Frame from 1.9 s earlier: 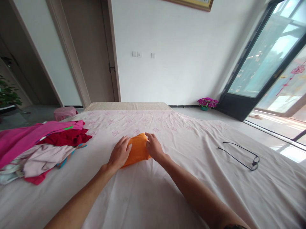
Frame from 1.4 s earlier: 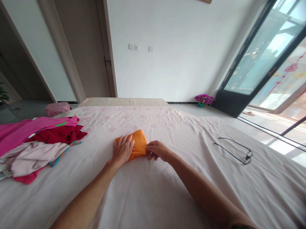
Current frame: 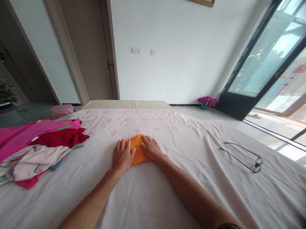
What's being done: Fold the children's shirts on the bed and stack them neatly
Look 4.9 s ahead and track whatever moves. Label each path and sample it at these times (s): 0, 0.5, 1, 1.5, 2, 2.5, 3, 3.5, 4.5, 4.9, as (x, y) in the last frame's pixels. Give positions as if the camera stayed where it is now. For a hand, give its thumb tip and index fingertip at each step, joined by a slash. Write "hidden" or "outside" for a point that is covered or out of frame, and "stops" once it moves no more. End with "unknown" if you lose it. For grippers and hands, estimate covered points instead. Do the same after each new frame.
orange folded shirt: (137, 149) (134, 154) (133, 143) (132, 142) (134, 143) (133, 140) stops
left hand: (133, 149)/(129, 140) (127, 146)/(126, 144) (113, 147)/(119, 146) (139, 152)/(140, 148) (128, 140)/(128, 141) (133, 146)/(133, 145) (134, 148)/(133, 147) (138, 151)/(141, 147) (137, 147)/(137, 145) (140, 154)/(144, 151)
right hand: (142, 143)/(143, 137) (145, 149)/(145, 146) (150, 143)/(143, 140) (150, 147)/(146, 147) (139, 156)/(140, 152) (138, 150)/(137, 151) (141, 147)/(143, 136) (139, 151)/(135, 142) (147, 143)/(145, 144) (149, 143)/(144, 143)

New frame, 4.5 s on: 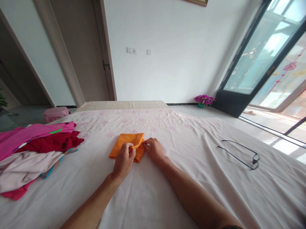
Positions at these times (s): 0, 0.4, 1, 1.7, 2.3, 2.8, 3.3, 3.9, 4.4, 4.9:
orange folded shirt: (127, 144) (127, 143) (126, 144) (127, 137) (137, 146) (136, 147) (160, 132) (164, 129) (168, 128) (170, 127)
left hand: (134, 149)/(134, 147) (137, 157)/(141, 153) (134, 159)/(140, 156) (104, 132)/(102, 122) (136, 150)/(133, 141) (136, 150)/(132, 141) (121, 145)/(120, 137) (123, 147)/(127, 142) (124, 148)/(129, 145) (125, 148)/(130, 145)
right hand: (144, 145)/(142, 145) (146, 144)/(141, 144) (142, 148)/(136, 141) (139, 125)/(139, 130) (141, 136)/(143, 141) (143, 142)/(146, 144) (163, 124)/(163, 122) (167, 123)/(165, 122) (162, 129)/(161, 126) (179, 122)/(178, 116)

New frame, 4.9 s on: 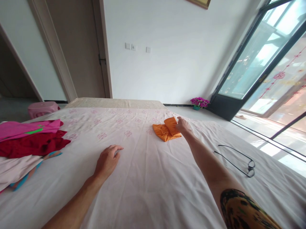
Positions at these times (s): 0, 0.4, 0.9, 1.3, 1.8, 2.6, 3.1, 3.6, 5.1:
left hand: (117, 153)/(123, 149) (117, 153)/(123, 150) (117, 153)/(123, 150) (117, 154)/(124, 151) (118, 154)/(124, 151) (118, 154)/(124, 151) (148, 144)/(148, 137) (163, 133)/(161, 127) (147, 141)/(145, 133)
right hand: (177, 125)/(176, 118) (157, 127)/(161, 131) (162, 127)/(161, 127) (161, 128)/(159, 129) (160, 128)/(159, 129) (166, 126)/(175, 122) (170, 129)/(170, 129) unknown

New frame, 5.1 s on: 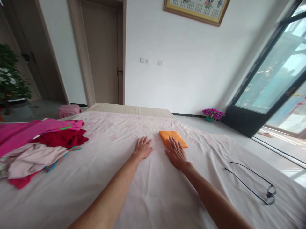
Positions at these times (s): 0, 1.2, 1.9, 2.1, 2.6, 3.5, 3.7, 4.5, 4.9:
magenta printed T-shirt: (31, 132) (51, 119) (118, 159) stops
left hand: (153, 147)/(151, 140) (56, 112)/(49, 111) (102, 150)/(100, 142) (97, 153)/(94, 148) (96, 153)/(98, 151) (98, 154)/(100, 153) stops
right hand: (167, 150)/(167, 140) (164, 160)/(163, 153) (164, 160)/(163, 153) (164, 160)/(163, 153) (165, 161)/(163, 154) (165, 161)/(163, 154) (165, 161)/(163, 154) (172, 155)/(167, 144) (170, 147)/(165, 142)

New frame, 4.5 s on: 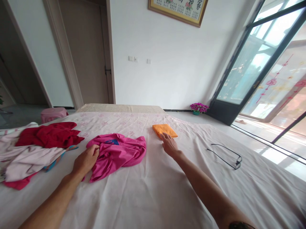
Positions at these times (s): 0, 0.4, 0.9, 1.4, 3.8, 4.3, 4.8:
magenta printed T-shirt: (116, 153) (116, 153) (117, 153) (117, 154) (129, 155) (128, 155) (123, 152)
right hand: (164, 143)/(160, 135) (162, 137)/(158, 134) (159, 133)/(157, 133) (132, 143)/(132, 139) (157, 136)/(155, 135) (151, 133)/(150, 134) (151, 128)/(150, 123)

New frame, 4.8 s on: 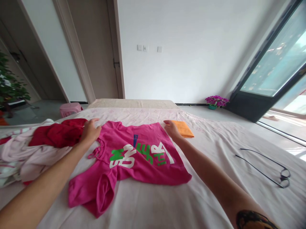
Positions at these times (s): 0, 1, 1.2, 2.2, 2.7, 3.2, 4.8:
magenta printed T-shirt: (134, 154) (134, 155) (134, 155) (134, 155) (136, 143) (135, 145) (133, 167)
right hand: (165, 127)/(163, 122) (172, 148)/(172, 145) (174, 149)/(174, 145) (180, 171)/(178, 175) (174, 140)/(172, 139) (176, 155)/(170, 155) (180, 136)/(177, 133)

